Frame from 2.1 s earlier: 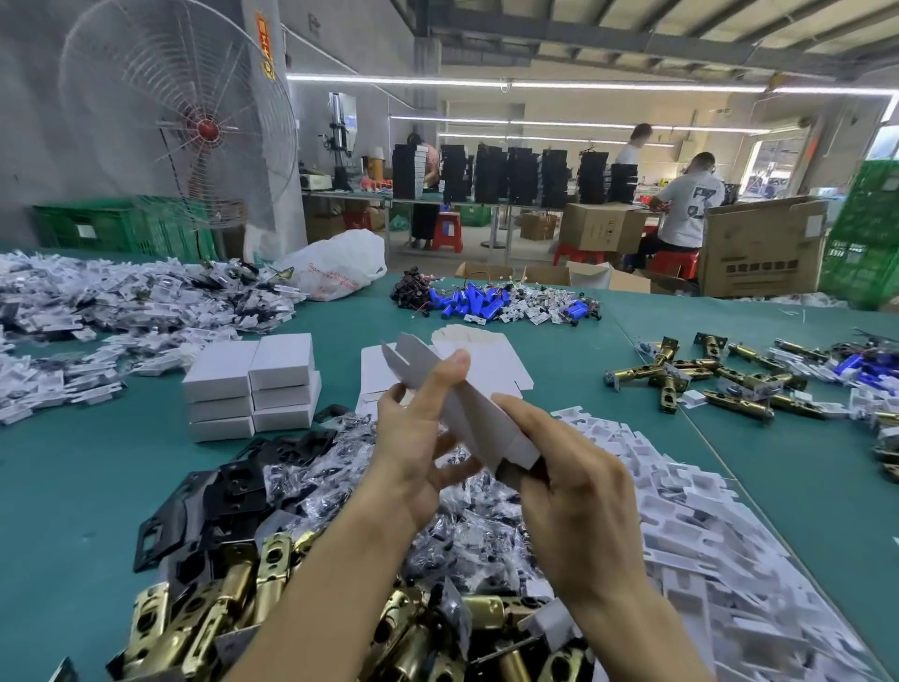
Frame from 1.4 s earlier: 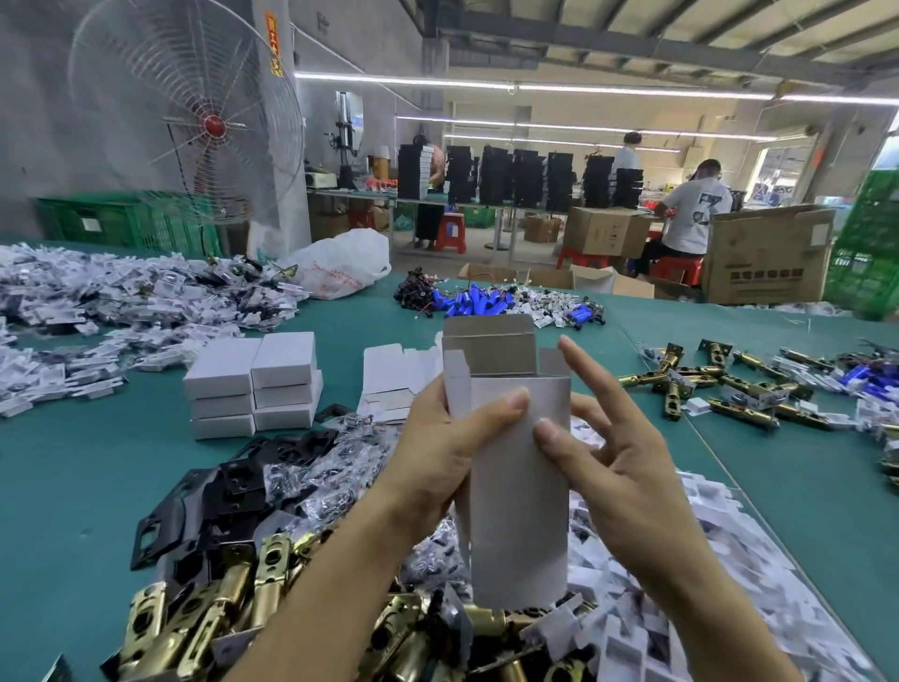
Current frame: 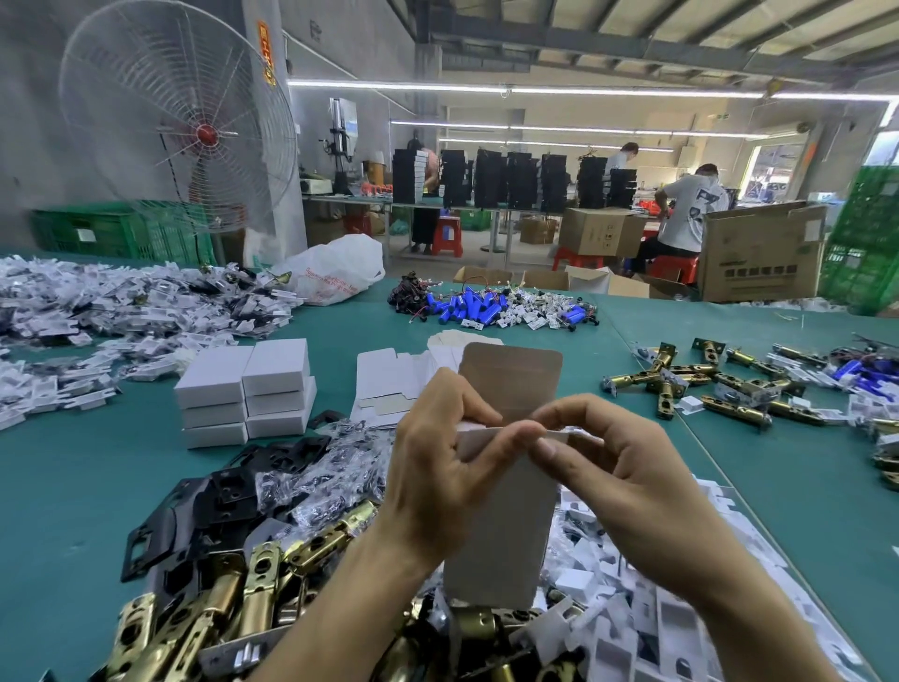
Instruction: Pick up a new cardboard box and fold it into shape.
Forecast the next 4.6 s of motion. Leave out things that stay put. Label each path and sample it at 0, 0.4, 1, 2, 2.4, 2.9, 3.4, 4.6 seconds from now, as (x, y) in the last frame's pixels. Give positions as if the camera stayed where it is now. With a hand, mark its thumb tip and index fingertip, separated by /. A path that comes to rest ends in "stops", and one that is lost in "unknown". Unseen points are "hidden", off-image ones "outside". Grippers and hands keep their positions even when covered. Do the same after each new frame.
white cardboard box: (503, 499) (502, 502) (525, 493) (525, 440) (527, 445) (522, 444) (500, 441) (496, 457)
left hand: (531, 415)/(491, 426) (524, 409)/(478, 446) (592, 503)/(518, 386) (542, 496)/(518, 369) (556, 495)/(525, 368) (552, 491)/(515, 358) (565, 464)/(481, 335) (555, 484)/(504, 386)
right hand: (534, 446)/(524, 433) (529, 453)/(528, 438) (556, 416)/(583, 389) (553, 409)/(558, 395) (549, 418)/(552, 412) (544, 424)/(544, 412) (531, 447)/(507, 407) (503, 464)/(493, 421)

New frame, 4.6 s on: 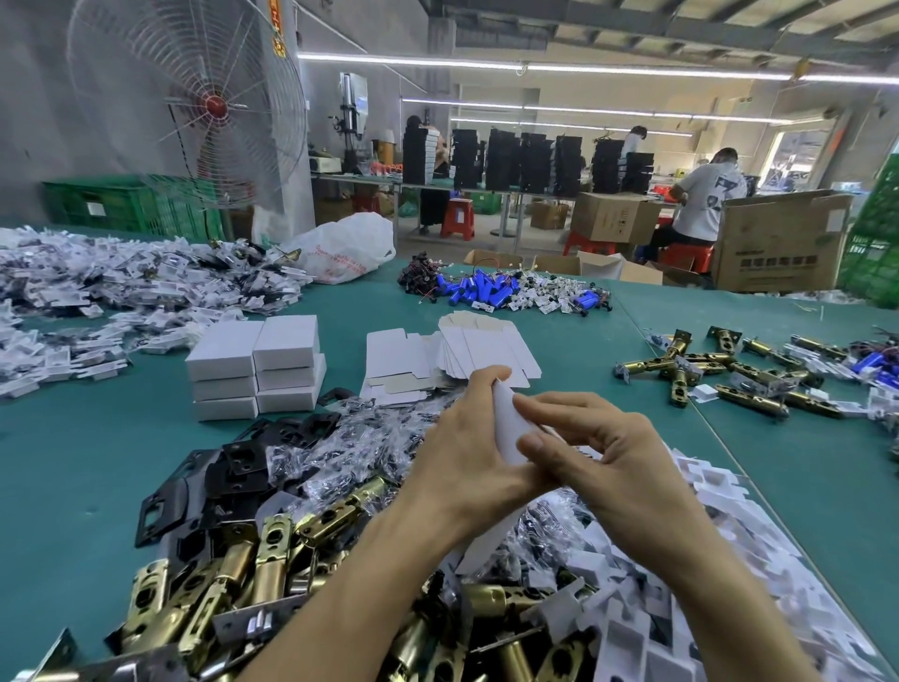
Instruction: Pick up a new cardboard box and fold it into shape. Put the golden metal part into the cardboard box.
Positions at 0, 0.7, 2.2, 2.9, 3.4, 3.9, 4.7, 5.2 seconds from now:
white cardboard box: (511, 436) (504, 426) (408, 323) (348, 298) (508, 384) (519, 458) (552, 439) (569, 447)
golden metal latch: (343, 512) (343, 512) (343, 512) (478, 439) (615, 366) (608, 366) (576, 385) (600, 388)
left hand: (573, 465)/(520, 366) (563, 449)/(516, 379) (483, 342)/(396, 304) (437, 294)/(339, 265) (541, 453)/(504, 355) (536, 523)/(577, 414) (557, 490)/(569, 440) (559, 489)/(559, 466)
right hand: (520, 444)/(510, 400) (510, 430)/(498, 395) (416, 521)/(392, 507) (382, 462)/(373, 472) (646, 344)/(658, 317) (634, 349)/(637, 273) (591, 406)/(573, 357) (604, 408)/(596, 379)

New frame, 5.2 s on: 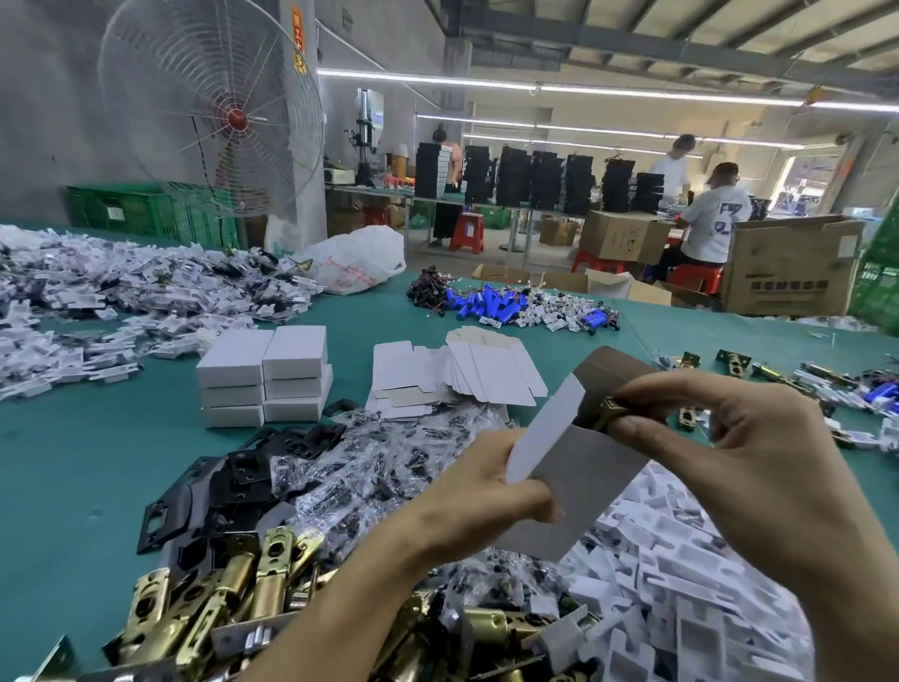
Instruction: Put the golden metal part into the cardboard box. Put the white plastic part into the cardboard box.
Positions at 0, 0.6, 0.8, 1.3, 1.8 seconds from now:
white cardboard box: (576, 471) (525, 419) (486, 391) (477, 379) (484, 380)
left hand: (564, 513)/(565, 489) (524, 463)/(544, 415) (506, 428)/(516, 376) (501, 376)/(499, 356) (513, 391)/(499, 372)
right hand: (612, 434)/(605, 404) (636, 362)/(625, 329) (599, 468)/(579, 437) (602, 512)/(554, 450) (585, 483)/(597, 446)

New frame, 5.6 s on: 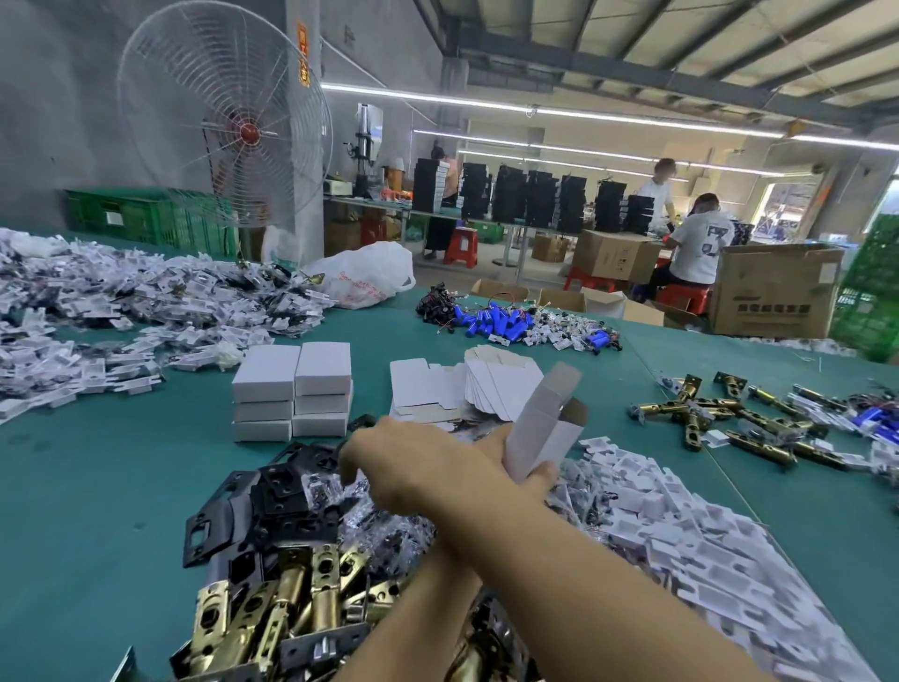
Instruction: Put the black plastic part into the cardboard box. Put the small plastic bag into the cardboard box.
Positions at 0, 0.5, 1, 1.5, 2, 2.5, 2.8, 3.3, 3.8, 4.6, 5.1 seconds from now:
white cardboard box: hidden hidden (498, 422) (533, 415) (536, 395) (541, 417) (544, 417) (524, 412) (514, 397) (552, 434) (547, 431)
black plastic plate: hidden hidden (467, 317) (563, 327) (541, 358) (547, 398) (550, 400) hidden hidden hidden hidden
small clear plastic bag: hidden hidden hidden hidden hidden hidden hidden hidden (592, 528) (561, 386) hidden
right hand: (382, 465)/(344, 459) (329, 523)/(321, 493) (469, 327)/(463, 315) (571, 329)/(575, 315) (562, 342)/(567, 336) (568, 398)/(580, 399) (559, 377)/(555, 377) (558, 358)/(546, 371) (585, 568)/(566, 524) (569, 382)/(571, 365) (559, 423)/(551, 413)

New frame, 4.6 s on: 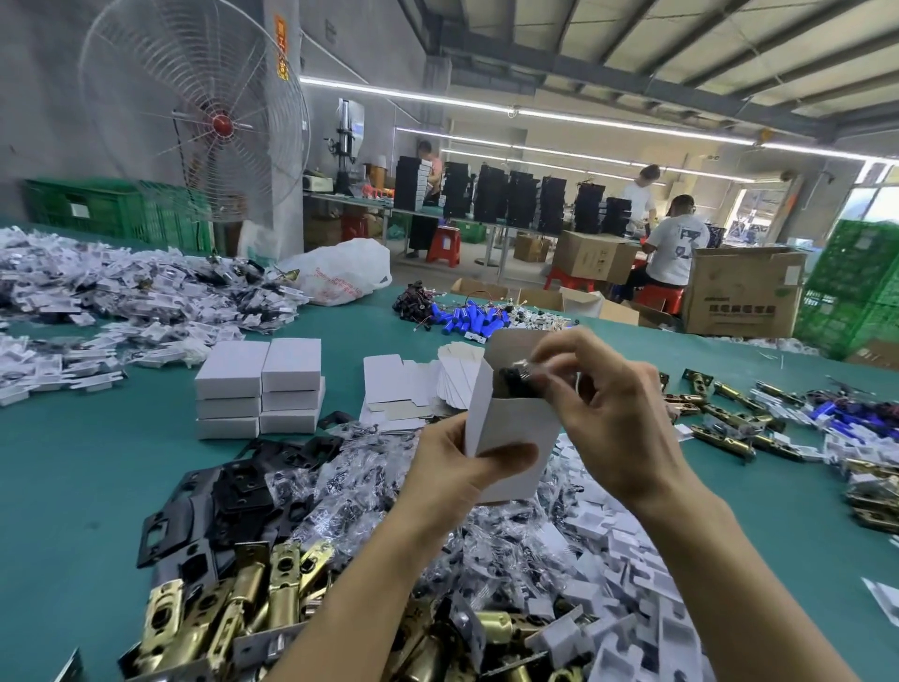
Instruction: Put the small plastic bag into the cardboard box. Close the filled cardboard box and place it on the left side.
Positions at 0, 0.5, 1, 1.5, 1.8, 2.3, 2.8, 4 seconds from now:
white cardboard box: (513, 426) (509, 423) (502, 434) (505, 478) (502, 493) (507, 502) (512, 500) (514, 485)
left hand: (540, 457)/(531, 423) (534, 449)/(526, 423) (533, 424)/(515, 408) (512, 439)/(485, 387) (518, 448)/(499, 448) (527, 458)/(505, 441) (528, 468)/(480, 431) (514, 439)/(498, 409)
right hand: (529, 375)/(531, 358) (518, 415)/(513, 406) (543, 424)/(543, 365) (533, 453)/(523, 436) (530, 465)/(518, 448) (522, 456)/(519, 432) (526, 450)/(530, 438) (539, 454)/(528, 424)

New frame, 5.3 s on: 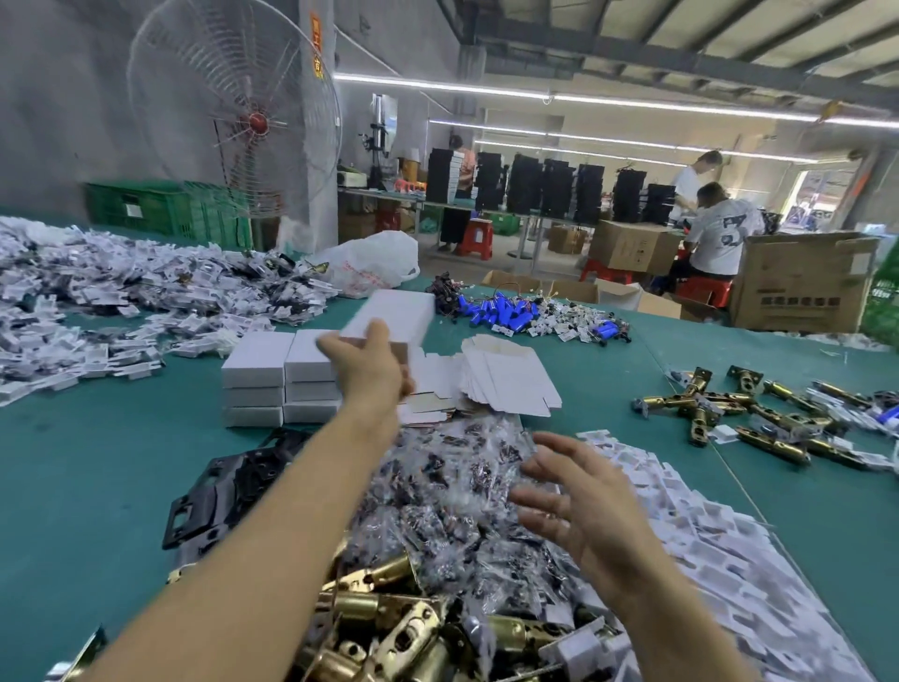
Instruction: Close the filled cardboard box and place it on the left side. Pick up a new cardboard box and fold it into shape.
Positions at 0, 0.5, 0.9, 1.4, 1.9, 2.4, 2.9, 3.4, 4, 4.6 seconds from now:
white cardboard box: (389, 323) (257, 337) stops
white cardboard box blank: (511, 374) (511, 374) (511, 374) (511, 374) (511, 374) (511, 374) (521, 377) (528, 368) (602, 420) (569, 441)
left hand: (371, 325)/(358, 337) (246, 333)/(236, 344) (291, 342)/(219, 341) (382, 353)/(373, 347) (484, 395)/(474, 366) (514, 399)/(472, 382) (508, 407)/(510, 390) (515, 357)/(506, 366) (569, 443)/(553, 468) (545, 482)/(526, 498)
right hand: (533, 448)/(527, 435) (510, 469)/(500, 461) (507, 471)/(497, 464) (501, 515)/(495, 477) (490, 509)/(486, 485) (489, 509)/(482, 489) (493, 510)/(484, 491) (525, 474)/(528, 459) (575, 422)/(609, 419) (572, 458)/(563, 435)

